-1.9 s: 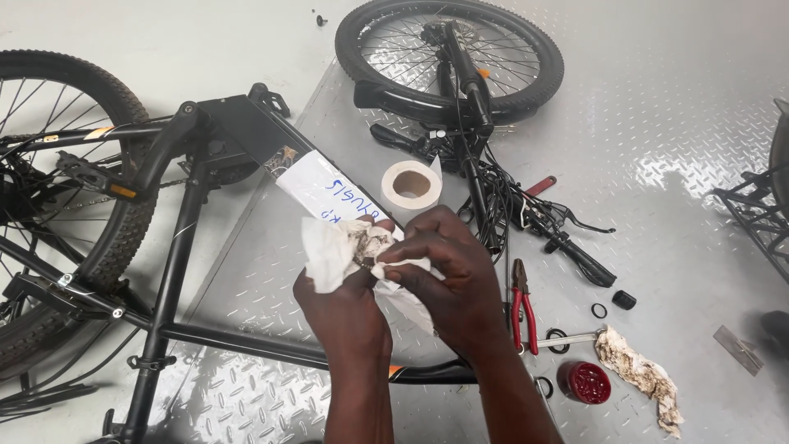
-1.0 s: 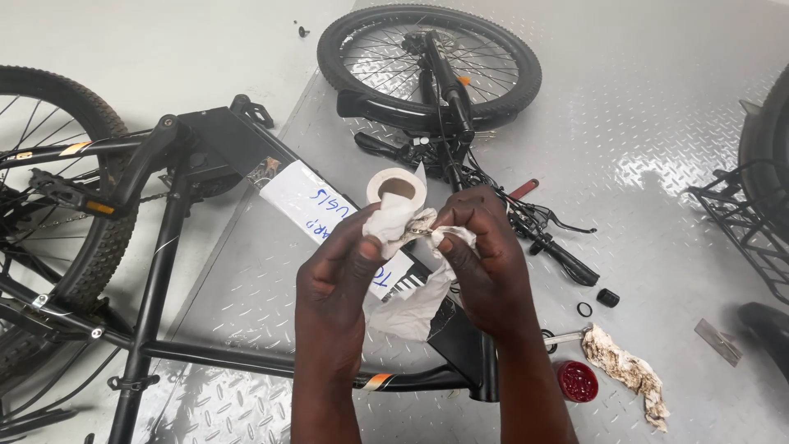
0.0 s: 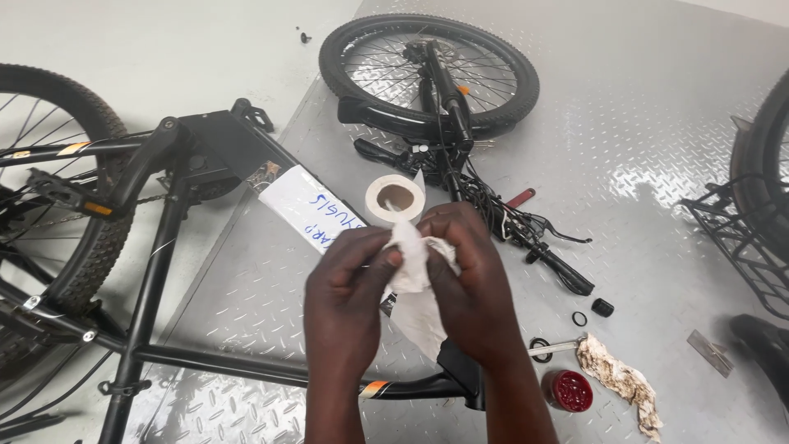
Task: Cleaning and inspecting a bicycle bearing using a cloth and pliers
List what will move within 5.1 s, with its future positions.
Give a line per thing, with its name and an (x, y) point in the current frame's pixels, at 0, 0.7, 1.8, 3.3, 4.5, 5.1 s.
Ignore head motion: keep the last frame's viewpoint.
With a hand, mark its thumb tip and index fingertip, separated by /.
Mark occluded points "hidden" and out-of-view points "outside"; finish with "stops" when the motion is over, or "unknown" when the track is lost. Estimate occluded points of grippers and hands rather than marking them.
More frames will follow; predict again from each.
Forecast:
white grease-stained tissue cloth: (412, 261) (392, 257) (407, 262) (409, 245) (409, 262) (418, 269)
caged ball bearing ring: (423, 237) (389, 251) (410, 262) (410, 235) (408, 259) (417, 259)
left hand: (401, 259)/(404, 239) (385, 261)/(388, 229) (404, 272)/(406, 268) (385, 253)/(402, 242) (393, 258)/(400, 259) (406, 264)/(408, 263)

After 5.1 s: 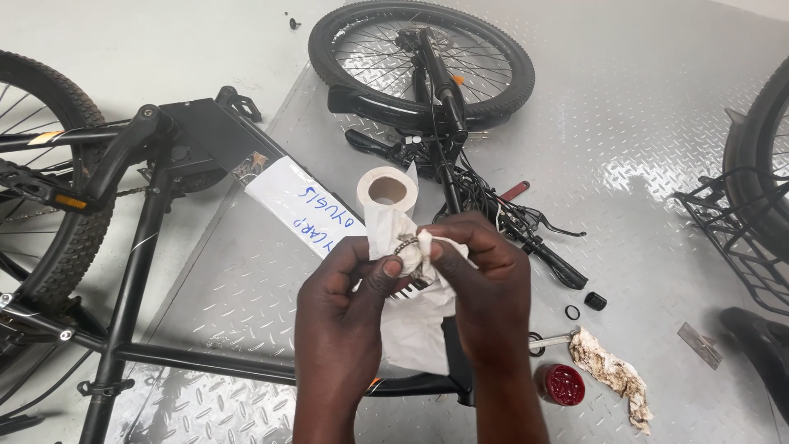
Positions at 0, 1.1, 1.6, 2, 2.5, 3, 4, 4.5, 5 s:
white grease-stained tissue cloth: (409, 265) (419, 258) (428, 258) (439, 264) (431, 273) (420, 293) (424, 309) (430, 264) (396, 264)
caged ball bearing ring: (408, 255) (425, 252) (429, 243) (478, 225) (418, 252) (403, 259) (404, 267) (392, 264) (378, 267)
left hand: (397, 260)/(399, 259) (410, 262)/(411, 262) (413, 257)/(415, 230) (397, 278)/(374, 300) (411, 258)/(416, 244) (397, 261)/(399, 254) (397, 263)/(401, 257) (397, 253)/(415, 247) (372, 262)/(395, 250)
right hand: (427, 248)/(421, 236) (436, 244)/(439, 227) (454, 240)/(441, 234) (510, 213)/(484, 217) (447, 234)/(439, 252) (419, 251)/(422, 264) (452, 229)/(448, 265) (472, 236)/(462, 236) (391, 262)/(395, 254)

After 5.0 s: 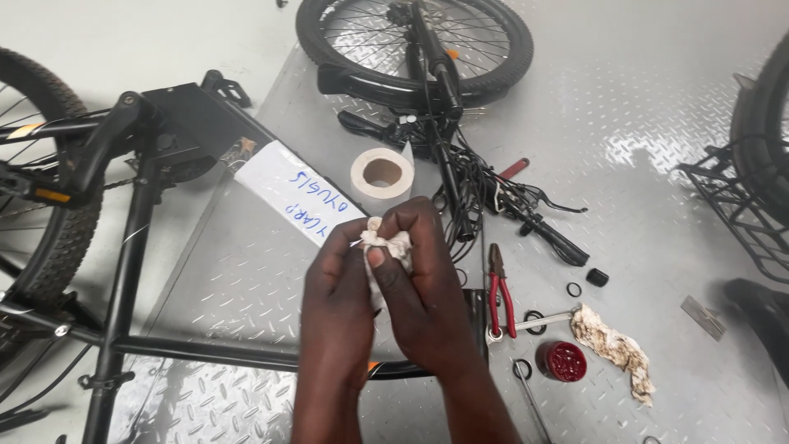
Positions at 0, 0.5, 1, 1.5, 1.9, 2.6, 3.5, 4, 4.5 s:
white grease-stained tissue cloth: (387, 249) (363, 274) (386, 274) (367, 288) (399, 268) (413, 262) (436, 383) outside outside
caged ball bearing ring: (369, 253) (355, 257) (365, 242) (366, 245) (377, 238) (374, 247) (301, 243) (353, 257) (445, 258)
left hand: (363, 249)/(386, 235) (362, 250)/(375, 244) (368, 238)/(390, 229) (357, 249)/(369, 236) (362, 242)/(369, 231) (360, 236)/(381, 230) (277, 231)/(298, 236) (351, 244)/(364, 244) (427, 249)/(442, 228)
right hand: (380, 247)/(385, 239) (370, 268)/(362, 256) (415, 254)/(427, 205) (377, 270)/(386, 266) (419, 247)/(425, 238) (396, 241)/(396, 229) (372, 337)/(365, 320) (495, 438)/(528, 430) (490, 293)/(498, 262)

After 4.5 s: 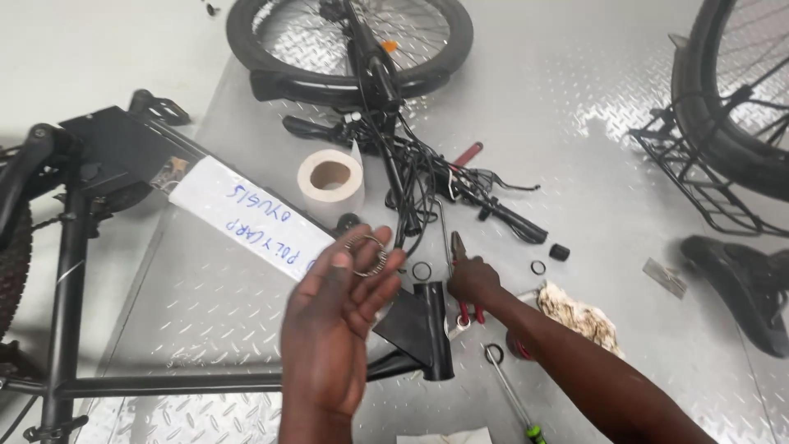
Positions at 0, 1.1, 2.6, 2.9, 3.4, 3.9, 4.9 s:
caged ball bearing ring: (365, 255) (474, 290) (478, 304) (478, 303) (481, 305) (486, 299) (487, 305)
red-handled pliers: (464, 274) (550, 378) (560, 389) (559, 385) (558, 384) (556, 379) (567, 384)
left hand: (339, 249)/(362, 224) (486, 272)/(468, 267) (502, 295)/(481, 280) (500, 295)/(483, 279) (504, 294)/(486, 280) (504, 299)/(487, 270) (503, 305)/(503, 273)
right hand: (453, 279)/(458, 246) (528, 419)/(524, 393) (538, 436)/(531, 435) (537, 416)/(523, 412) (551, 400)/(530, 409) (541, 406)/(527, 396) outside/(540, 435)

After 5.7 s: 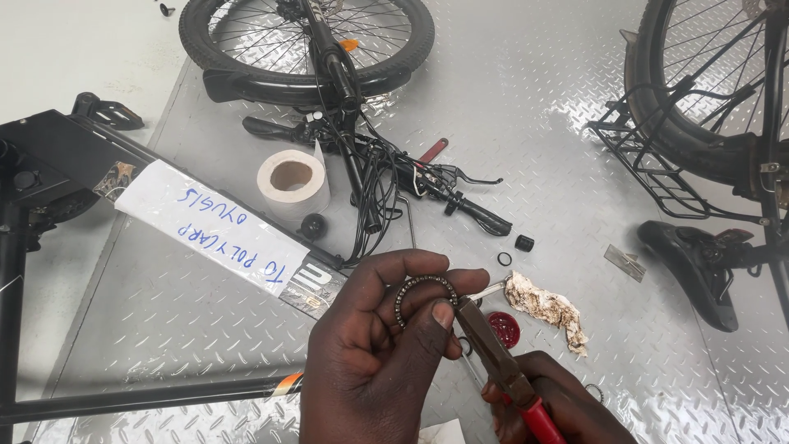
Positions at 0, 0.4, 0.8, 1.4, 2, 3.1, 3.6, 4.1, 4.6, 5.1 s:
caged ball bearing ring: (425, 305) (427, 310) (425, 307) (426, 311) (429, 311) (422, 319) (420, 327) stops
left hand: (445, 303)/(443, 275) (445, 308)/(444, 279) (443, 302)/(444, 274) (447, 309)/(451, 277) (447, 309)/(455, 279) (442, 313)/(452, 286) (440, 320)/(456, 293) (438, 327)/(450, 291) stops
right hand: (489, 419)/(481, 400) (494, 435)/(501, 437) (502, 426)/(489, 404) (504, 428)/(495, 422) (504, 431)/(499, 425) (506, 441)/(497, 421) (502, 431)/(503, 443) stops

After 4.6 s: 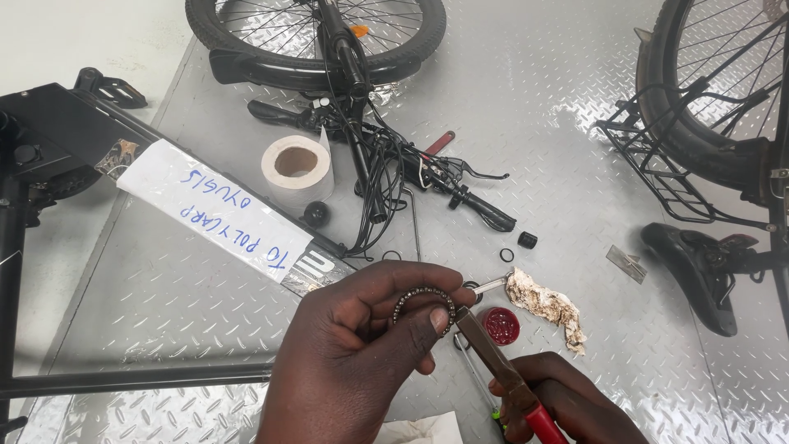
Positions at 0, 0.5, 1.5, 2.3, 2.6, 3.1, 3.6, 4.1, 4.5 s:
caged ball bearing ring: (424, 317) (426, 319) (429, 318) (424, 320) (426, 322) (426, 325) (428, 324) (427, 327) (422, 333)
left hand: (446, 315)/(461, 282) (448, 316)/(461, 284) (449, 315)/(464, 285) (446, 313)/(463, 295) (446, 319)/(463, 299) (450, 321)/(465, 302) (448, 320)/(465, 303) (451, 323)/(465, 304) (444, 333)/(461, 313)
right hand: (506, 427)/(506, 439) (508, 427)/(505, 434) (503, 433)/(496, 417) (509, 431)/(491, 408) (511, 436)/(493, 416) (509, 432)/(488, 402) (508, 431)/(502, 434) (513, 436)/(495, 407) (511, 430)/(501, 425)

